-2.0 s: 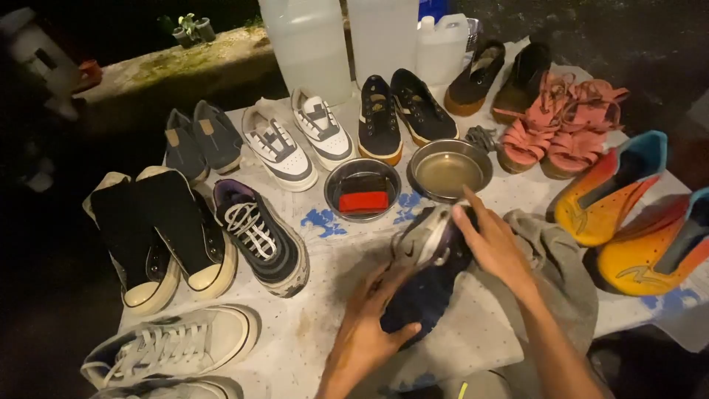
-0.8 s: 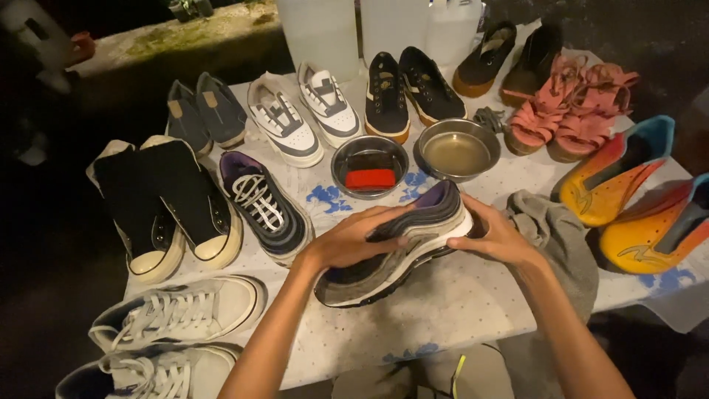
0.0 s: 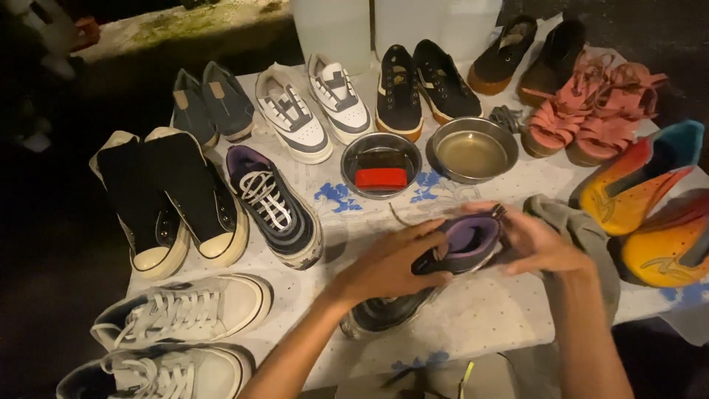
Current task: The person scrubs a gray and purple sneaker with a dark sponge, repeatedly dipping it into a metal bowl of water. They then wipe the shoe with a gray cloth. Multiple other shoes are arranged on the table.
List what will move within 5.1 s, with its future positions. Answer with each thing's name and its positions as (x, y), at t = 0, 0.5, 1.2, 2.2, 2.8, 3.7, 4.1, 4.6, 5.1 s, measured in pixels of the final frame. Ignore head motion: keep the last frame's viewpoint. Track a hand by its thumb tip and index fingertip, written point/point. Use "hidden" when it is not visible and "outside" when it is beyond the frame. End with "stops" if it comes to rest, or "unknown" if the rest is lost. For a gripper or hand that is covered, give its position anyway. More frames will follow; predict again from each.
dark scrubbing sponge: (380, 161) (380, 161) (372, 162) (374, 168) (379, 136) (378, 139) (377, 148) stops
left hand: (453, 276)/(450, 243) (460, 279)/(441, 258) (452, 271)/(442, 258) (454, 270)/(441, 258) (457, 269)/(443, 259) (455, 269)/(468, 251) (456, 270)/(471, 254) stops
right hand: (490, 275)/(465, 208) (382, 172)/(383, 163) (381, 174)/(385, 158) (382, 190)/(379, 168) (383, 150)/(370, 125) (380, 155)/(358, 123) (382, 160)/(360, 137) (384, 162)/(362, 136) (380, 158)/(361, 135)

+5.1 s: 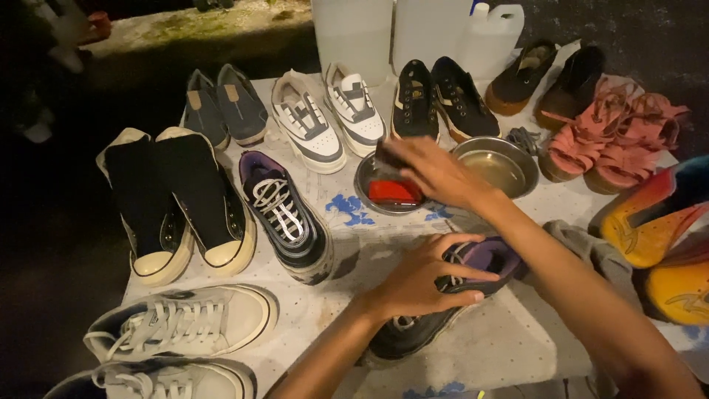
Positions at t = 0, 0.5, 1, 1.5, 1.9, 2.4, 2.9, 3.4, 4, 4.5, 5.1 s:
dark scrubbing sponge: (394, 158) (395, 174) (392, 179) (393, 177) (391, 179) (400, 150) (443, 136) (493, 163) (498, 147) (498, 150) (497, 153)
left hand: (482, 299)/(497, 279) (482, 298)/(497, 278) (481, 295)/(497, 278) (480, 297)/(497, 279) (479, 297)/(496, 279) (481, 298)/(496, 278) (480, 294)/(495, 278) (480, 293)/(495, 276) (478, 293)/(493, 274) (478, 289)/(484, 278) (482, 284)/(469, 277)
right hand: (399, 171)/(381, 147) (401, 187)/(386, 174) (399, 190)/(384, 178) (402, 186)/(384, 174) (396, 191)/(380, 178) (403, 162)/(386, 138) (436, 149)/(428, 120) (488, 174)/(484, 158) (489, 163)/(493, 127) (496, 166)/(500, 134) (497, 166)/(500, 138)

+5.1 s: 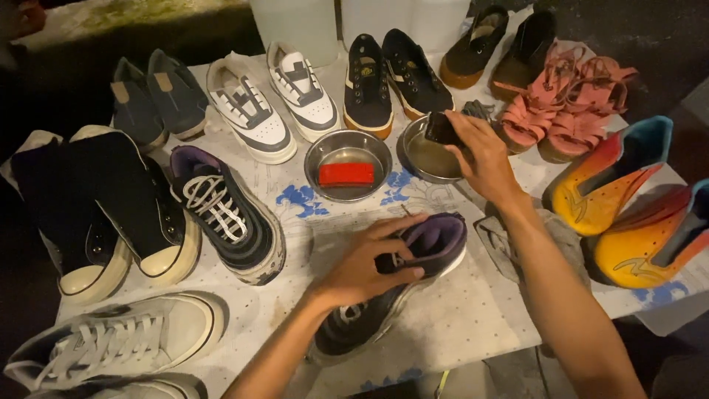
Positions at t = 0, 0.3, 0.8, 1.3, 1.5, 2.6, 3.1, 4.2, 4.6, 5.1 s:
gray and purple sneaker: (390, 284) (378, 267) (383, 267) (386, 267) (387, 275) (385, 271) (386, 273) (386, 277) (382, 274) (377, 269)
dark scrubbing sponge: (444, 130) (447, 126) (444, 128) (443, 129) (444, 130) (442, 128) (455, 116) (453, 114) (453, 120) (483, 151)
left hand: (427, 271)/(417, 264) (389, 235)/(385, 237) (386, 226)/(380, 236) (392, 222)/(383, 229) (403, 229)/(395, 234) (406, 257)/(393, 232) (413, 260)/(399, 234) (415, 265)/(420, 210) (410, 256)/(419, 210) (402, 247)/(414, 208)
right hand: (446, 144)/(445, 114) (451, 140)/(451, 107) (449, 141)/(447, 112) (446, 144)/(445, 113) (448, 144)/(447, 114) (450, 143)/(438, 119) (461, 132)/(450, 100) (474, 139)/(445, 104) (473, 133)/(444, 111) (490, 169)/(483, 130)

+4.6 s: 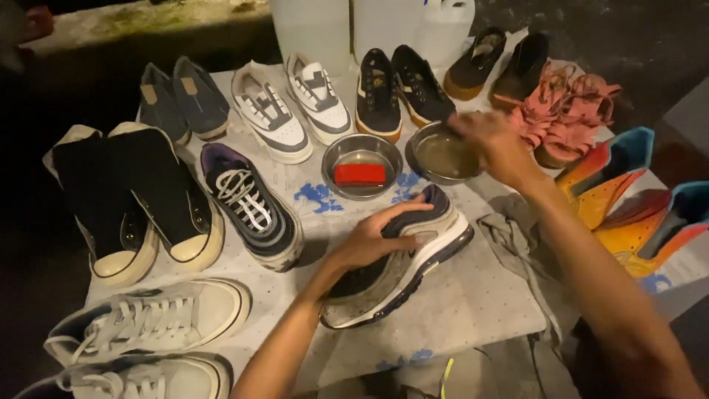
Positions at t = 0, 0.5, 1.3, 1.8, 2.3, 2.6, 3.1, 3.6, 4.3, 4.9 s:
dark scrubbing sponge: (460, 127) (491, 152) (430, 273) (436, 262) (432, 269) (438, 265) (438, 261) (442, 258) (437, 257) (449, 248)
left hand: (426, 244)/(433, 205) (419, 235)/(428, 203) (415, 236)/(432, 209) (416, 236)/(432, 210) (414, 235)/(429, 209) (412, 237)/(430, 211) (415, 229)/(425, 205) stops
right hand: (478, 140)/(453, 119) (496, 169)/(492, 133) (415, 307)/(419, 270) (424, 282)/(428, 255) (421, 294)/(429, 260) (428, 279)/(436, 249) (419, 281)/(421, 252) (431, 283)/(423, 255) (423, 281)/(415, 253) (440, 262)/(440, 233)

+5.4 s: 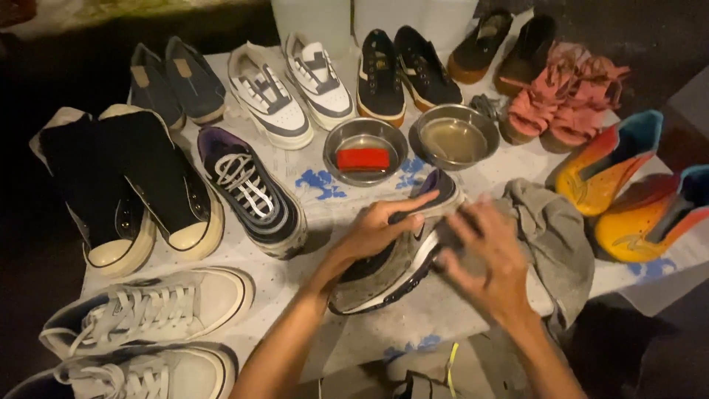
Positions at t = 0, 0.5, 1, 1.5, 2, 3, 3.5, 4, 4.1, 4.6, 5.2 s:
dark scrubbing sponge: (458, 233) (464, 230) (473, 225) (476, 228) (456, 246) (453, 246) (446, 251) (448, 252) (472, 229) (464, 229) (470, 226)
right hand: (442, 248)/(448, 218) (447, 244)/(456, 214) (459, 238)/(466, 208) (461, 241)/(466, 210) (441, 260)/(447, 231) (431, 264)/(441, 239) (430, 267)/(441, 237) (429, 271)/(437, 238) (453, 249)/(464, 218) (446, 243)/(452, 210) (454, 243)/(456, 212)

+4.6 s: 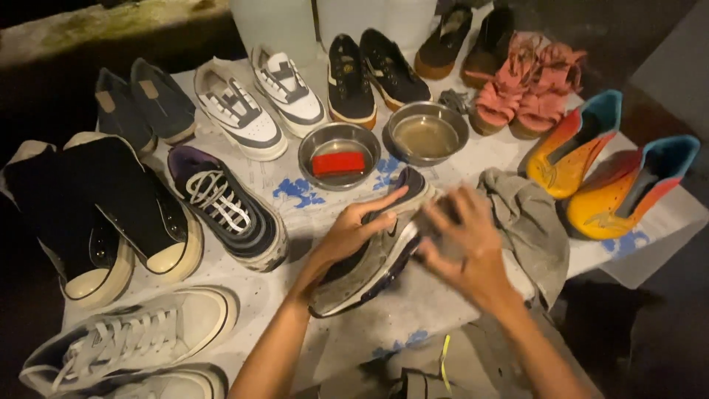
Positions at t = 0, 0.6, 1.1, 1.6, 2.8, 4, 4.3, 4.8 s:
dark scrubbing sponge: (438, 222) (443, 219) (434, 228) (424, 250) (406, 271) (387, 286) (380, 294) (357, 310)
right hand: (422, 238)/(423, 204) (429, 237)/(428, 206) (415, 255)/(412, 221) (410, 274)/(403, 236) (397, 308)/(390, 257) (377, 307)/(374, 274) (365, 317)/(371, 279) (335, 337)/(335, 298)

